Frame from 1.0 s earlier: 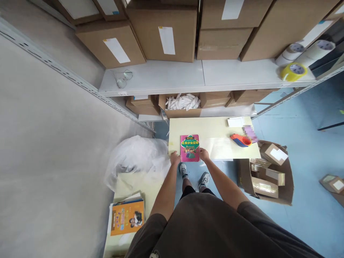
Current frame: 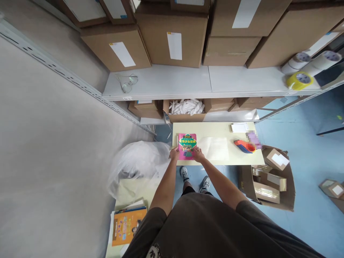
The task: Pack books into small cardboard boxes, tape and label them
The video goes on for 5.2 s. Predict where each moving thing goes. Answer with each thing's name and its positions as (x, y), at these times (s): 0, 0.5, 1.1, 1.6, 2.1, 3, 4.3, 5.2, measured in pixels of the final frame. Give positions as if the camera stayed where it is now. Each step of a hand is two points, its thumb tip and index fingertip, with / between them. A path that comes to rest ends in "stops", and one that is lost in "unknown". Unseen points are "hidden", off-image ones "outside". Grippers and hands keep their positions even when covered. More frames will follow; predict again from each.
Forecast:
pink book: (187, 146) (195, 143) (205, 147) (204, 147) (203, 147) (214, 146) (178, 133) (183, 134)
translucent wrapping sheet: (214, 148) (214, 148) (209, 149) (208, 148) (207, 148) (217, 148) (178, 135) (184, 138)
left hand: (180, 151)/(181, 148) (197, 153)/(199, 148) (200, 153)/(197, 147) (198, 153)/(198, 151) (200, 151)/(199, 150) (208, 151)/(207, 149) (174, 133)/(172, 131) (157, 222)/(148, 216)
right hand: (192, 156)/(192, 148) (194, 143)/(195, 145) (214, 146)/(217, 149) (215, 149)/(216, 146) (211, 150)/(209, 148) (232, 147)/(226, 148) (190, 132)/(190, 130) (177, 181)/(169, 167)

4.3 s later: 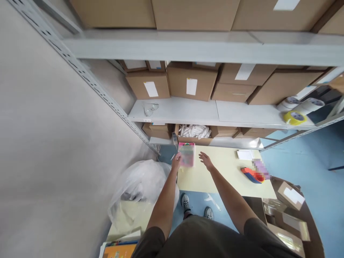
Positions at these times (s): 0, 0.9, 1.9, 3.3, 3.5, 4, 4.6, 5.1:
left hand: (183, 154)/(181, 152) (163, 256)/(153, 245) outside outside outside outside outside outside
right hand: (199, 154)/(198, 152) (188, 204)/(179, 188) outside outside outside outside outside outside

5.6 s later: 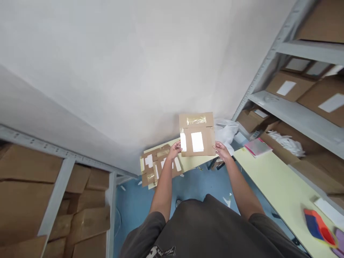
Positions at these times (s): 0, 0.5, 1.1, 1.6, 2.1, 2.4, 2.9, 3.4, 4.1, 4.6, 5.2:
small cardboard box: (197, 134) (260, 135) (299, 148) (300, 158) (287, 165) (293, 172) (289, 170) (285, 164) (289, 167) stops
left hand: (183, 148)/(181, 143) (235, 144)/(234, 137) (266, 143)/(271, 137) (273, 149)/(280, 143) (282, 172)/(277, 160) (287, 156)/(281, 148) (282, 154)/(277, 150) (272, 157)/(269, 152) (278, 160)/(276, 158) stops
right hand: (213, 147)/(214, 143) (280, 161)/(282, 151) (310, 173)/(320, 170) (308, 184)/(315, 181) (274, 178)/(281, 172) (300, 192)/(297, 186) (305, 188)/(312, 188) unknown

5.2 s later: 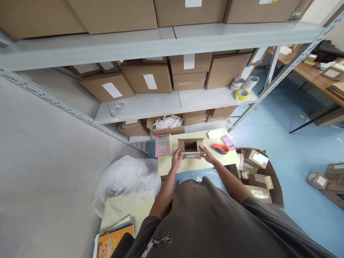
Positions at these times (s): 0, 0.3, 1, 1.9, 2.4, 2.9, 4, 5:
small cardboard box: (190, 148) (191, 148) (191, 148) (192, 151) (195, 150) (195, 151) hidden (198, 152)
orange and blue tape dispenser: (220, 149) (220, 149) (220, 149) (220, 149) (217, 146) (216, 148) (203, 149) (201, 147)
left hand: (182, 152)/(181, 149) (183, 152)/(179, 148) (183, 148)/(183, 144) (185, 147)/(184, 146) (188, 146)/(182, 145) (188, 147)/(183, 148) unknown
right hand: (199, 154)/(199, 146) (199, 153)/(200, 146) (199, 150)/(201, 143) (200, 153)/(201, 146) (223, 146)/(222, 139) (220, 152)/(218, 149) (204, 150)/(206, 148) (203, 149)/(205, 147)

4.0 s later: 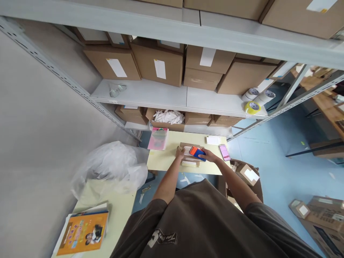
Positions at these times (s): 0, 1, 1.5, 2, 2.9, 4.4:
small cardboard box: hidden (191, 155) (191, 155) (190, 154) hidden (199, 157)
orange and blue tape dispenser: (198, 153) (196, 152) (191, 150) (191, 150) (191, 150) (224, 160)
right hand: (199, 156)/(200, 154) (197, 154)/(200, 153) (188, 152)/(192, 150) (187, 151)/(191, 150) (188, 152)/(191, 150) (224, 162)/(226, 160)

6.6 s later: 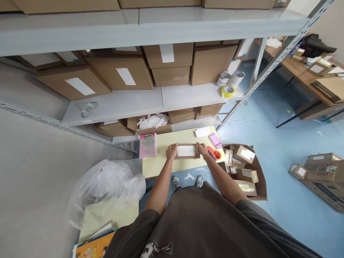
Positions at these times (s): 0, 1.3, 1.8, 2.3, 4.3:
small cardboard box: (187, 150) (183, 144) stops
left hand: (176, 144)/(175, 146) (175, 160)/(171, 153) (181, 151)/(179, 144) (178, 156)/(175, 148) (141, 153)/(141, 152)
right hand: (197, 145)/(199, 144) (197, 157)/(195, 148) (187, 149)/(187, 138) (188, 155)/(186, 138) unknown

